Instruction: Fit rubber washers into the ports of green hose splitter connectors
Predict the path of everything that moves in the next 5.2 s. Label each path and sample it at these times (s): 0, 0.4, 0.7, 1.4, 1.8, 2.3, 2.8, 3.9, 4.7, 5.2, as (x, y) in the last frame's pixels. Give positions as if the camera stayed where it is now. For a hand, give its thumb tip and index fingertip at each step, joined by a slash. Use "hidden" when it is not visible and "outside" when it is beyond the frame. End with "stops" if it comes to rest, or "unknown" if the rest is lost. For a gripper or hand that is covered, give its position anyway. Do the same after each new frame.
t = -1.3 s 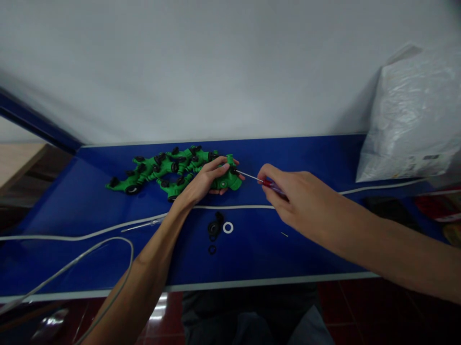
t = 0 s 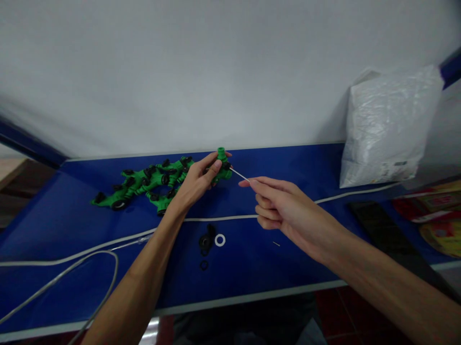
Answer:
green Y-shaped hose splitter: (220, 168) (220, 171) (222, 172) (223, 169) (222, 173) (221, 167) (224, 174) (223, 181) stops
red-handled screwdriver: (253, 183) (249, 189) (251, 188) (254, 196) (249, 194) (252, 197) (250, 192) (270, 226) (211, 231) (241, 226)
small black valve knob: (212, 230) (212, 230) (212, 230) (212, 230) (212, 230) (212, 230) (212, 230) (212, 230) (220, 228) (225, 226)
left hand: (223, 161)/(230, 154) (224, 164)/(230, 160) (225, 164)/(232, 162) (227, 163)/(232, 158) (225, 167)/(232, 161) (224, 163)/(230, 155) (227, 168)/(231, 162) (223, 168)/(238, 170) (218, 171)/(229, 167) (215, 169)/(231, 169)
right hand: (249, 183)/(240, 187) (263, 198)/(242, 183) (247, 190)/(239, 192) (242, 194)/(240, 191) (246, 197)/(236, 189) (247, 185)/(237, 187) (264, 207)/(243, 185) (264, 230)/(264, 244) (217, 233)/(202, 225) (225, 230)/(224, 225)

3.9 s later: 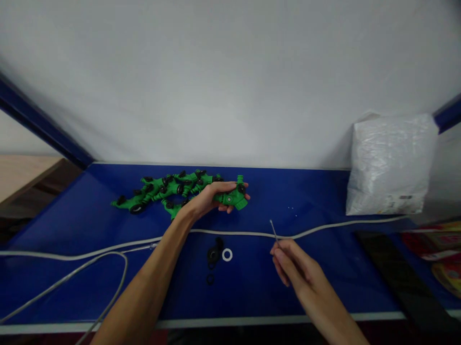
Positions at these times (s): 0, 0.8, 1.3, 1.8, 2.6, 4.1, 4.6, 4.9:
green Y-shaped hose splitter: (236, 196) (231, 196) (232, 197) (237, 199) (241, 204) (240, 207) stops
red-handled screwdriver: (279, 245) (219, 245) (250, 243) (276, 230) (270, 222) (245, 226) (254, 227) (246, 230)
small black valve knob: (220, 243) (229, 241) (235, 240) (261, 216) (248, 205) hidden hidden hidden
left hand: (237, 185)/(250, 187) (233, 187)/(242, 184) (230, 185)/(243, 186) (236, 185)/(246, 187) (243, 193)/(252, 195) (245, 199)/(249, 202) (245, 199)/(250, 201) (243, 202)/(249, 207)
right hand: (273, 248)/(272, 263) (225, 247)/(211, 237) (234, 244)/(233, 240) (263, 212)/(260, 221) (249, 210)/(247, 206) (245, 217)/(234, 221) (236, 215)/(241, 225) (243, 220)/(229, 219)

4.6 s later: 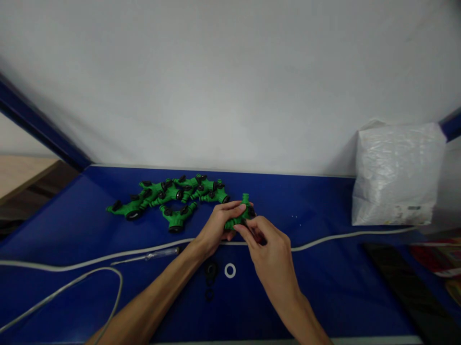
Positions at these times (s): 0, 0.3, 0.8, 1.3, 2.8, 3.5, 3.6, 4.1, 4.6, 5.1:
green Y-shaped hose splitter: (243, 215) (244, 217) (243, 216) (243, 209) (248, 206) (249, 211) (249, 210) (248, 207) (243, 210) (244, 210)
red-handled screwdriver: (258, 238) (249, 241) (247, 240) (260, 236) (293, 273) (279, 234) (277, 234) (273, 229) (267, 228) (267, 229)
left hand: (248, 207)/(253, 208) (246, 210)/(252, 215) (244, 210)/(251, 214) (247, 204)/(254, 203) (252, 219)/(257, 202) (249, 215)/(256, 205) (250, 215)/(256, 205) (252, 213)/(255, 201) (246, 208)/(253, 204) (250, 206)/(254, 207)
right hand: (239, 224)/(244, 235) (246, 230)/(230, 228) (244, 228)/(229, 228) (240, 222)/(238, 218) (286, 274)/(281, 276) (250, 224)/(249, 224) (252, 223)/(249, 224) (250, 218)/(259, 219) (247, 219)/(257, 220) (249, 221)/(256, 224)

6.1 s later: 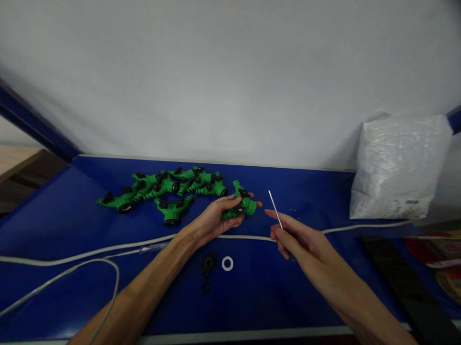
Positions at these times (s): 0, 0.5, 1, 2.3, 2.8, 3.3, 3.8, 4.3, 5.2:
red-handled screwdriver: (282, 228) (278, 220) (267, 227) (272, 225) (268, 225) (270, 220) (270, 218) (271, 214) (265, 220)
left hand: (243, 200)/(254, 198) (243, 209)/(256, 208) (244, 210)/(254, 204) (244, 209)/(252, 204) (244, 210)/(252, 201) (243, 208)/(249, 201) (242, 208)/(245, 204) (241, 208)/(243, 207) (241, 209)/(250, 201)
right hand: (272, 223)/(265, 219) (300, 223)/(279, 236) (285, 230)/(265, 243) (264, 227)/(259, 240) (279, 233)/(264, 232) (285, 236)/(259, 223) (283, 236)/(257, 218) (285, 235)/(261, 220) (279, 235)/(255, 223)

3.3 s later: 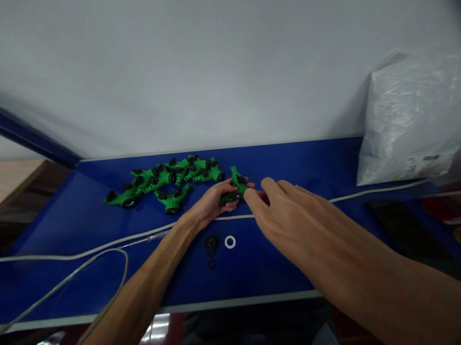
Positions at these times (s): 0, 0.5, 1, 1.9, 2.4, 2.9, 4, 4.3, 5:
left hand: (239, 190)/(245, 182) (238, 189)/(241, 185) (237, 190)/(239, 188) (238, 191)/(246, 182) (238, 190)/(239, 188) (237, 190)/(237, 190) (238, 191)/(240, 188) (238, 191)/(238, 189) (237, 190)/(243, 188)
right hand: (278, 210)/(252, 201) (274, 211)/(249, 197) (277, 209)/(253, 198) (271, 210)/(247, 201) (275, 209)/(253, 202) (269, 202)/(255, 202) (268, 203)/(258, 201) (269, 205)/(256, 203) (265, 203)/(253, 196)

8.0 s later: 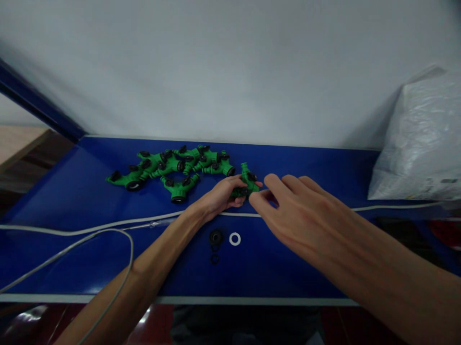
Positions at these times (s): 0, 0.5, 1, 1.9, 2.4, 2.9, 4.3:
red-handled screwdriver: (268, 195) (271, 195) (274, 196) (275, 195) (280, 198) (279, 196) (277, 203)
right hand: (277, 201)/(261, 203) (276, 202)/(259, 210) (276, 205)/(277, 206) (279, 201)/(269, 208) (275, 196)/(282, 204) (286, 201)/(281, 204) (277, 208)/(267, 196)

